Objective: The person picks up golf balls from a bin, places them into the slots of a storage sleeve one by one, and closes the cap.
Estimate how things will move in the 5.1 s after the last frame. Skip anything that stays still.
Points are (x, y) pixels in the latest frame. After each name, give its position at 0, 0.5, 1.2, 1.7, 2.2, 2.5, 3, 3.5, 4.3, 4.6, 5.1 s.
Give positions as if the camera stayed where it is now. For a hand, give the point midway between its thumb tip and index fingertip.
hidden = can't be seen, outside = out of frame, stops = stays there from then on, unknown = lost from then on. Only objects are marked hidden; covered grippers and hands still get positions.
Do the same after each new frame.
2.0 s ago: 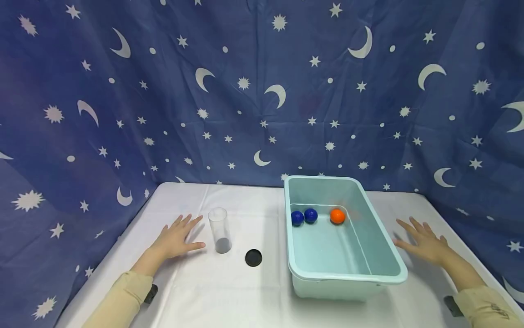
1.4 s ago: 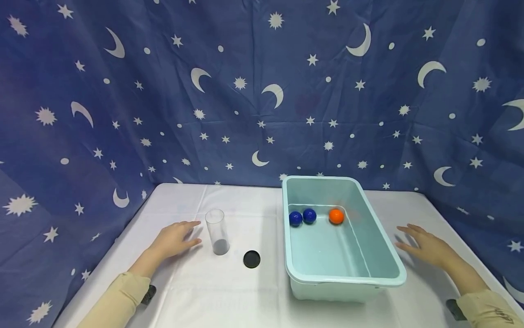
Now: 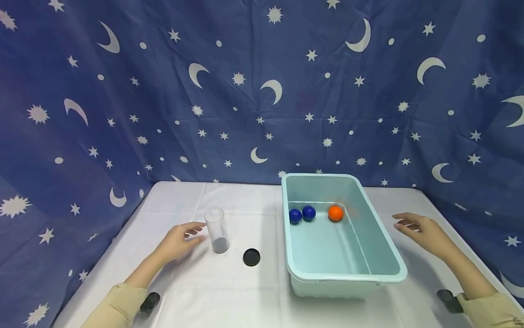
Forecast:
left hand: (203, 230) (206, 230) (211, 228) (215, 225) stops
right hand: (391, 221) (394, 216) (385, 210) (363, 202) (340, 201) (330, 200) (318, 193) (308, 197) (297, 207) (294, 209) (292, 212)

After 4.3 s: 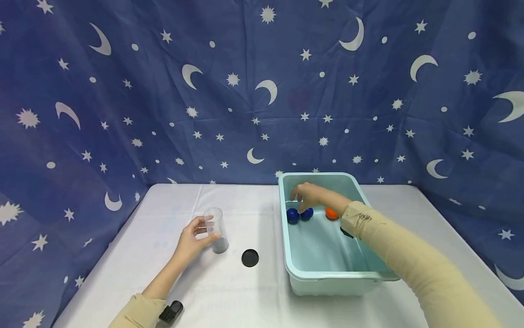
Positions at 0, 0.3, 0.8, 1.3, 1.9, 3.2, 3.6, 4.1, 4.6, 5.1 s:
clear plastic storage sleeve: (216, 230) (216, 230) (216, 232) (216, 231) (217, 231) (218, 229) (220, 229) (224, 226) (229, 219) (245, 210)
blue golf ball: (292, 216) (292, 216) (292, 216) (293, 215) (292, 213) (298, 208) (301, 206) (305, 203) (305, 199) (303, 190)
left hand: (216, 226) (216, 226) (216, 227) (216, 227) (216, 227) (218, 226) (220, 225) (225, 220) (232, 212) (248, 204)
right hand: (294, 207) (291, 208) (289, 211) (289, 215) (287, 215) (294, 210) (298, 207) (301, 205) (302, 200) (302, 190)

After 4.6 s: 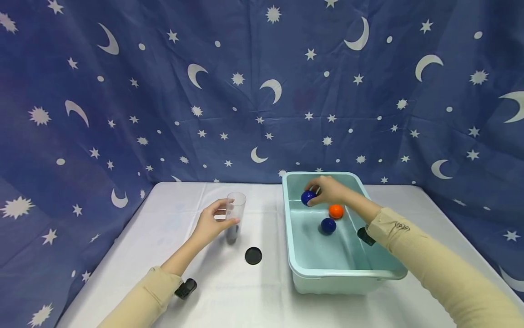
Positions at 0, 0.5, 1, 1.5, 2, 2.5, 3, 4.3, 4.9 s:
clear plastic storage sleeve: (233, 217) (248, 208) (259, 205) (263, 207) stops
blue golf ball: (309, 198) (307, 189) (298, 185) (287, 187) (261, 212) (253, 222) stops
left hand: (236, 210) (252, 203) (264, 200) (268, 202) (271, 203) (267, 204) stops
right hand: (305, 199) (306, 189) (298, 184) (287, 186) (288, 186) (304, 193) (309, 202) (324, 224) (320, 217)

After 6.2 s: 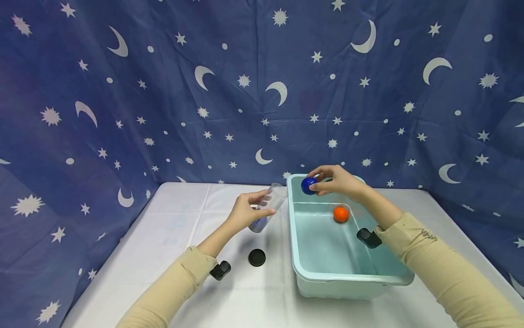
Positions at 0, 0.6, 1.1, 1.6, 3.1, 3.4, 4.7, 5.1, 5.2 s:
blue golf ball: (309, 185) (298, 182) (284, 189) (270, 209) (265, 211) (267, 212) hidden (267, 213) (268, 213)
right hand: (308, 184) (298, 180) (293, 180) (299, 183) (318, 197) (319, 202) (335, 217) (333, 219) unknown

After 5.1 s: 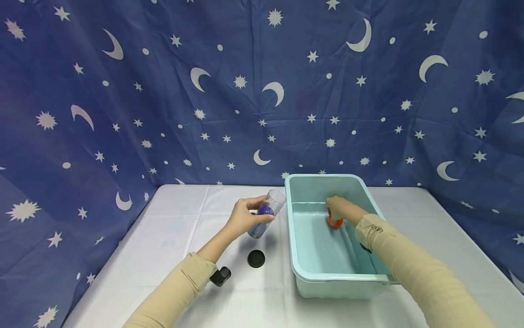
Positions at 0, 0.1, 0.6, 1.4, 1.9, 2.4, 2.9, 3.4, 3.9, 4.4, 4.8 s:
clear plastic storage sleeve: (267, 214) (267, 213) (266, 213) (267, 214) (267, 214) (267, 214) (270, 218) (269, 220) (268, 220) (263, 219) (256, 221)
blue golf ball: (265, 214) (265, 214) (265, 213) (267, 213) (266, 214) (267, 214) (270, 218) (268, 220) (267, 220) (263, 220) (255, 222)
orange golf ball: (335, 220) (334, 219) (329, 215) (323, 207) (318, 196) (307, 195) (292, 196) (277, 209) (274, 209) (267, 209) (259, 209)
left hand: (270, 206) (270, 206) (269, 206) (270, 206) (270, 206) (271, 207) (274, 211) (275, 212) (272, 213) (267, 213) (259, 213)

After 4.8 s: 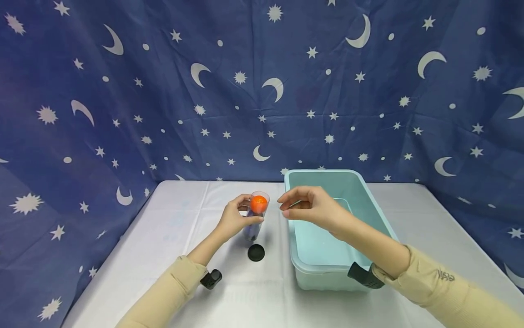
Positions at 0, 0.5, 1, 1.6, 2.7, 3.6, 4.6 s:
clear plastic storage sleeve: (255, 216) (244, 216) (234, 219) (222, 224) (214, 227) stops
blue golf ball: (251, 231) (240, 230) (233, 234) (221, 239) (216, 241) stops
blue golf ball: (255, 217) (243, 218) (233, 222) (221, 227) (214, 230) stops
orange golf ball: (259, 204) (245, 205) (234, 208) (221, 213) (211, 218) stops
black round cap: (256, 252) (256, 252) (256, 252) (256, 252) (256, 252) (251, 259) (242, 277)
left hand: (259, 208) (247, 209) (236, 211) (223, 215) (214, 221) (213, 226) (210, 226)
right hand: (281, 209) (260, 228) (239, 258) (232, 262) (248, 250) (247, 260) (234, 281)

